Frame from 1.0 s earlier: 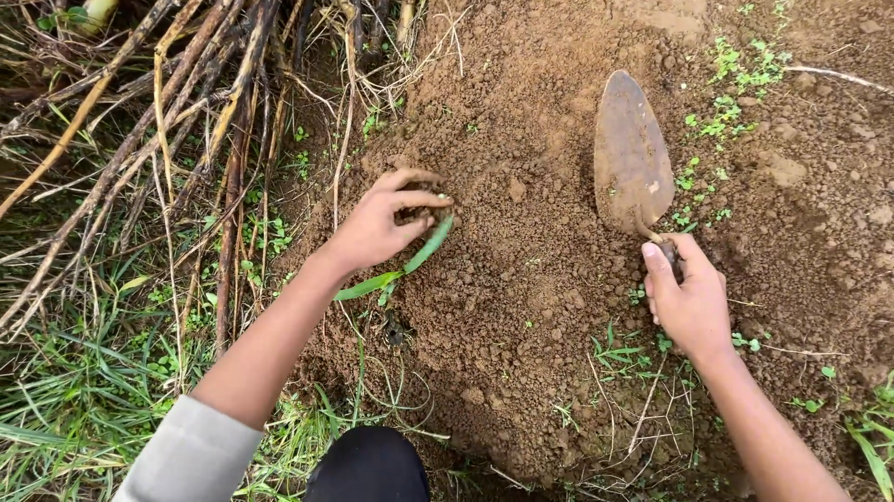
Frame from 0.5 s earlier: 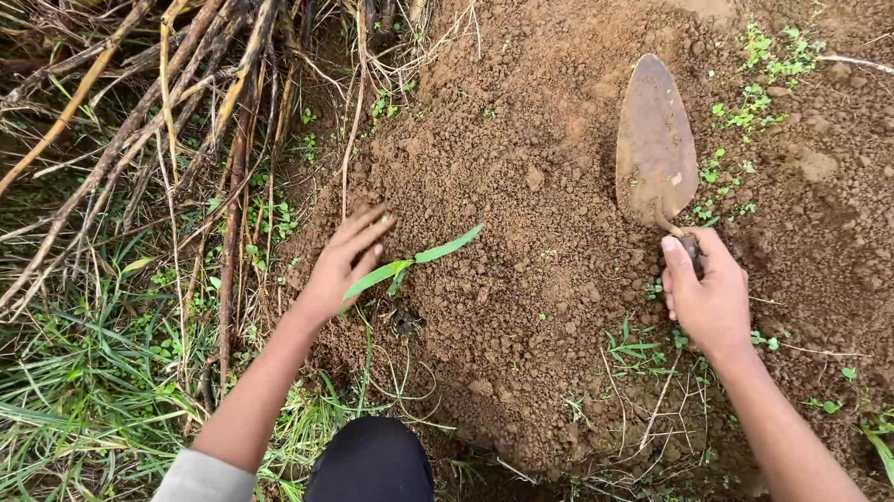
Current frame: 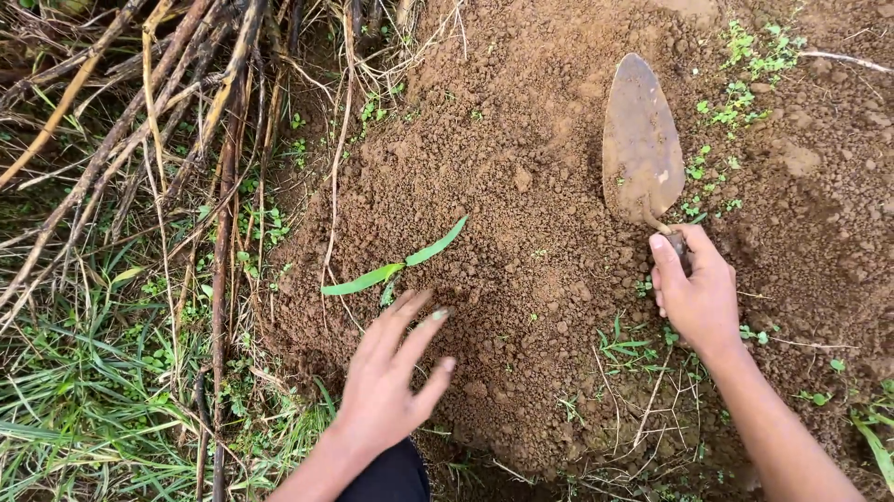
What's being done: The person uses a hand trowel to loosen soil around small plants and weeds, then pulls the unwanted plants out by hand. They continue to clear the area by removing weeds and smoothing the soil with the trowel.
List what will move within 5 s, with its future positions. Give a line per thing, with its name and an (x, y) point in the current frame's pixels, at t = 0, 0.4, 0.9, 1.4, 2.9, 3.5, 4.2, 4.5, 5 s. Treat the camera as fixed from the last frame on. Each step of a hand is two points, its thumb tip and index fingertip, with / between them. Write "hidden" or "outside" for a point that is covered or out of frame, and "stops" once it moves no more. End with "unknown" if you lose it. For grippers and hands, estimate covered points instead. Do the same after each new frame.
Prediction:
metal hand trowel: (644, 158) (644, 138) (665, 55) (591, 147) (653, 139) (670, 149) stops
left hand: (449, 356)/(443, 311) (536, 380)/(506, 294) (536, 385)/(507, 290) (532, 381)/(508, 290) (614, 369)/(630, 311) (499, 187)/(522, 164) (360, 266)/(364, 236) (380, 308)/(373, 292) (390, 299)/(391, 289)
right hand: (656, 242)/(653, 252) (657, 212)/(662, 219) (659, 141)/(670, 134) (612, 215)/(632, 212) (651, 228)/(656, 237) (671, 229)/(666, 240) stops

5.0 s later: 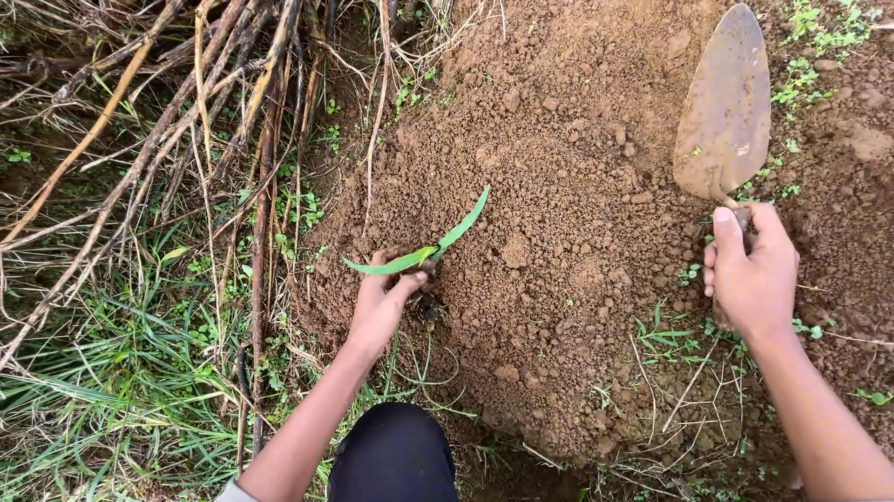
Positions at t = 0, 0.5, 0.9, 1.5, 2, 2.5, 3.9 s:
metal hand trowel: (724, 125) (725, 128) (724, 127) (660, 117) (619, 170) (653, 142) (698, 160)
left hand: (426, 280)/(427, 270) (606, 253)/(585, 200) (567, 252)/(565, 209) (561, 345)/(519, 274) (564, 342)/(519, 270) (630, 253)/(586, 169) (535, 352)/(526, 273)
right hand: (721, 214)/(717, 226) (720, 212)/(716, 226) (716, 213)/(715, 228) (657, 192)/(664, 192) (628, 261)/(648, 247) (670, 245)/(691, 239) (695, 249)/(703, 246)

